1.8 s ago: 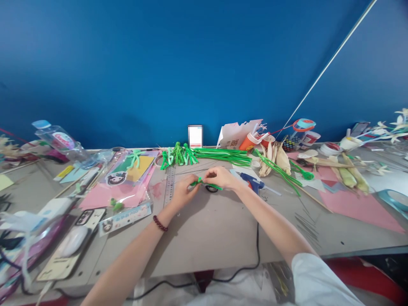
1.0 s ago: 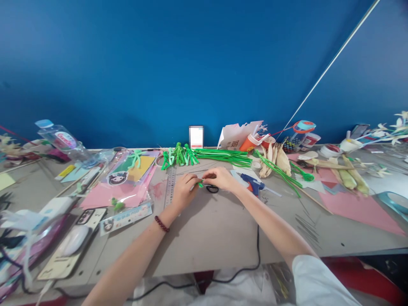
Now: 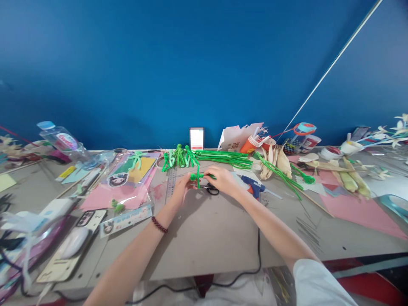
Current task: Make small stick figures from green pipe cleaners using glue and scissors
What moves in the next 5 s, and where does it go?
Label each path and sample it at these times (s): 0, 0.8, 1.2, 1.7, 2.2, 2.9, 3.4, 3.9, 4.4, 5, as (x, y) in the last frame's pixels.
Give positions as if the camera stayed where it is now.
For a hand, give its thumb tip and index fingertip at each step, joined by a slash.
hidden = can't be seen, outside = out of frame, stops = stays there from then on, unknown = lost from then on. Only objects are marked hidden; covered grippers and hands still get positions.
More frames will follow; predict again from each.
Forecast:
green pipe cleaner stick figure: (199, 177) (198, 183) (204, 186) (199, 177) (197, 177) (195, 171) stops
single green pipe cleaner: hidden hidden hidden hidden (216, 156) (226, 146) (228, 174) (228, 176) (228, 177) (225, 177)
left hand: (192, 174)/(197, 178) (203, 184)/(201, 186) (204, 187)/(202, 186) (194, 178)/(194, 179) (190, 176)/(192, 176) (191, 177)/(190, 177) (192, 176)/(189, 177) (193, 178)/(191, 173) (190, 174)/(191, 176) (193, 176)/(193, 177)
right hand: (205, 176)/(203, 177) (205, 183)/(204, 188) (207, 186)/(207, 190) (216, 159)/(212, 160) (215, 159)/(213, 160) (211, 144)/(209, 144) (209, 171)/(207, 173) (210, 173)/(205, 174) (209, 175)/(205, 177) (203, 177)/(201, 178)

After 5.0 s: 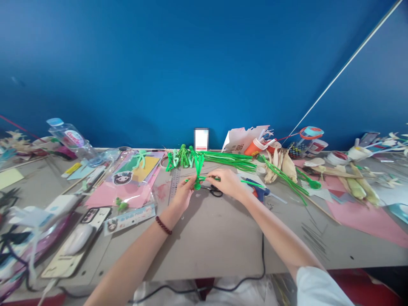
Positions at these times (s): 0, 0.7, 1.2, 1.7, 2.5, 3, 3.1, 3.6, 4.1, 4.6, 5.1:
green pipe cleaner stick figure: (198, 173) (200, 175) (207, 181) (213, 192) (203, 178) (203, 179) (205, 179) (209, 180) (209, 181) (213, 185) (208, 188)
single green pipe cleaner: (229, 179) (229, 182) (234, 179) (222, 180) (233, 181) (239, 179) (240, 179) (228, 170) (228, 171) (224, 174) (217, 183)
left hand: (197, 177)/(198, 177) (199, 178)/(200, 178) (204, 183)/(205, 184) (213, 191)/(214, 193) (201, 181)/(197, 178) (201, 181)/(198, 179) (202, 181)/(200, 180) (205, 183)/(204, 183) (205, 183)/(205, 183) (209, 186)/(209, 186) (210, 189)/(210, 183)
right hand: (208, 179)/(206, 180) (209, 179)/(207, 183) (214, 178)/(212, 182) (212, 183)/(215, 183) (203, 186)/(204, 189) (211, 181)/(208, 183) (212, 180)/(209, 182) (216, 175)/(217, 175) (217, 175)/(215, 176) (214, 175)/(215, 178) (211, 182)/(214, 183)

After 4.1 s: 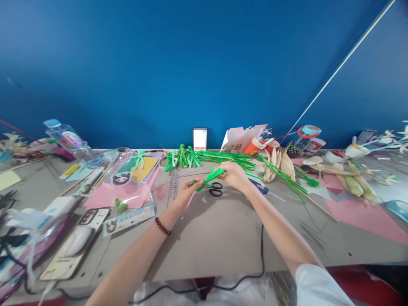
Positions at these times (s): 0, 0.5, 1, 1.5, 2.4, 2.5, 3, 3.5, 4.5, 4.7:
green pipe cleaner stick figure: (208, 180) (211, 185) (207, 188) (200, 176) (208, 189) (202, 188) (200, 176) stops
single green pipe cleaner: (226, 170) (222, 174) (216, 183) (237, 173) (239, 169) (240, 171) (243, 183) (237, 176) stops
left hand: (204, 182)/(204, 183) (208, 186)/(207, 186) (209, 189)/(209, 183) (198, 179)/(197, 178) (211, 192)/(210, 190) (207, 186)/(206, 185) (198, 180)/(198, 175) (203, 181)/(201, 178) (198, 179)/(200, 178) (197, 178)/(200, 178)
right hand: (215, 174)/(214, 175) (213, 175)/(214, 177) (210, 181)/(212, 183) (207, 185)/(209, 189) (208, 181)/(214, 185) (205, 183)/(212, 187) (209, 180)/(209, 184) (206, 179)/(201, 177) stops

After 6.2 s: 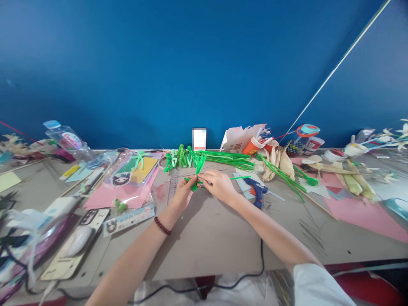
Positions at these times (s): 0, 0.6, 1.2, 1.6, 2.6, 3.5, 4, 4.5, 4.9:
green pipe cleaner stick figure: (198, 173) (208, 184) (203, 188) (204, 188) (211, 187) (213, 195) (203, 186) (209, 188) (214, 190)
single green pipe cleaner: (232, 178) (218, 175) (212, 182) (213, 180) (219, 175) (218, 181) (235, 174) (235, 175) (217, 180)
left hand: (198, 177)/(198, 179) (205, 187)/(202, 190) (208, 188)/(206, 192) (206, 185)/(204, 187) (209, 190)/(209, 194) (211, 197)/(209, 200) (204, 184)/(201, 188) unknown
right hand: (203, 179)/(197, 177) (208, 182)/(209, 183) (205, 184)/(205, 187) (206, 180)/(205, 184) (210, 183)/(212, 186) (211, 185)/(212, 186) (207, 187)/(209, 192) (209, 186)/(209, 189) (212, 184)/(212, 186)

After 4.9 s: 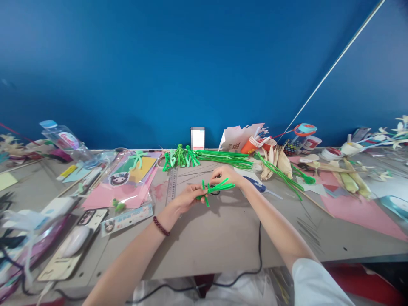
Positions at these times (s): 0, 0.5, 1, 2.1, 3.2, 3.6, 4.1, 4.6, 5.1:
green pipe cleaner stick figure: (212, 189) (210, 191) (200, 179) (208, 186) (199, 176) (209, 183) (201, 186) (199, 177) (205, 180)
left hand: (210, 191)/(207, 195) (210, 192)/(206, 196) (199, 180)/(197, 183) (209, 191)/(207, 189) (195, 178)/(193, 179) (205, 186)/(202, 187) (204, 186)/(201, 187) (196, 179)/(193, 180) (200, 182)/(199, 181)
right hand: (210, 183)/(210, 185) (208, 184)/(210, 185) (208, 186)/(207, 190) (208, 178)/(212, 179) (203, 183)/(201, 187) (207, 181)/(208, 183) (201, 184)/(203, 186) (203, 184)/(203, 189) (207, 181)/(204, 183)

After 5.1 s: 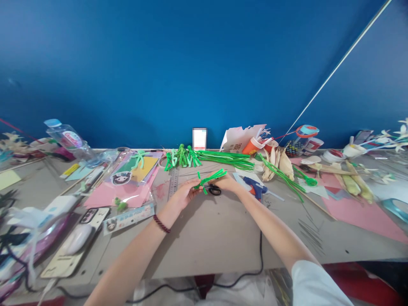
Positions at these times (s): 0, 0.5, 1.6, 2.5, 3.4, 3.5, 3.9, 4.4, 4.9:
green pipe cleaner stick figure: (207, 180) (207, 179) (205, 177) (196, 173) (199, 174) (199, 174) (198, 177) (197, 178) (194, 178)
single green pipe cleaner: (214, 178) (217, 173) (210, 169) (207, 167) (215, 175) (214, 178) (209, 177) (209, 166) (201, 164)
right hand: (209, 181)/(205, 183) (208, 175)/(204, 177) (205, 177)/(203, 178) (205, 176)/(202, 178) (202, 178)/(203, 177) (202, 178)/(202, 177) (203, 178)/(202, 178) (202, 175)/(203, 176) (211, 172)/(210, 171)

